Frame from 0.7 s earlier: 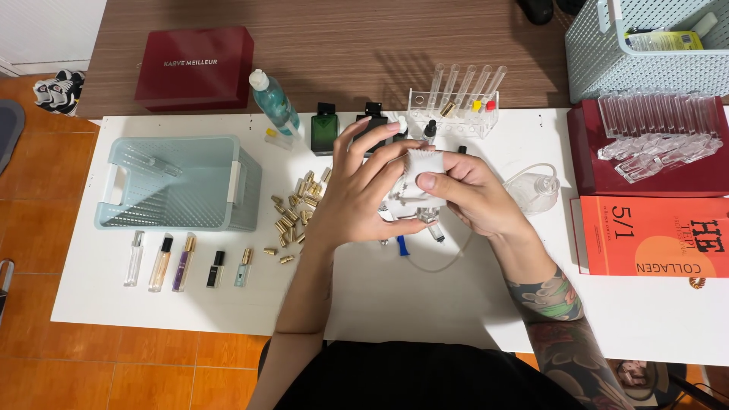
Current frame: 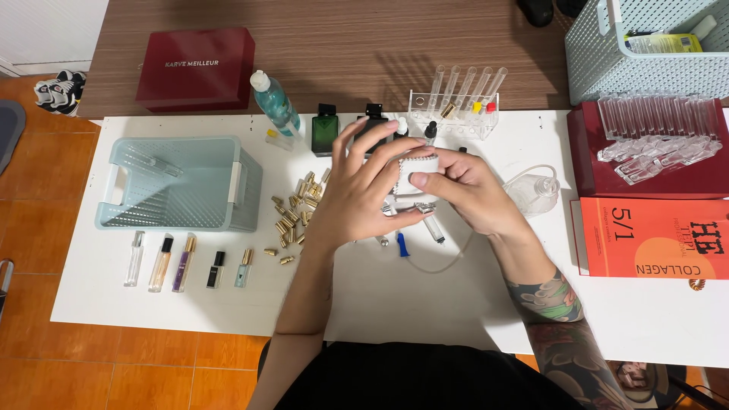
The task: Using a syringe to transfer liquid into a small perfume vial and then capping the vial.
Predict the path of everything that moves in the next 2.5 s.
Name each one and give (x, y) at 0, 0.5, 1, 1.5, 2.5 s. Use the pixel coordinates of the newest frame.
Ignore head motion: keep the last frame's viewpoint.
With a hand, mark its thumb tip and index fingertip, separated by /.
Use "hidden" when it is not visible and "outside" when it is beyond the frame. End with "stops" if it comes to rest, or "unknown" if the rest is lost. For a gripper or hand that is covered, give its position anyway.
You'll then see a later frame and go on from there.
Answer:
small clear glass perfume vial: (421, 189) (396, 160) (408, 169) (401, 172) (418, 194)
white cotton wiping pad: (416, 177) (408, 177) (409, 186) (404, 190) (422, 179)
left hand: (425, 213)/(405, 166) (403, 190)/(385, 127) (420, 196)/(404, 137) (411, 207)/(399, 145) (421, 227)/(421, 164)
right hand: (419, 177)/(405, 167) (413, 177)/(403, 180) (413, 189)/(406, 186) (414, 194)/(401, 185) (428, 184)/(418, 181)

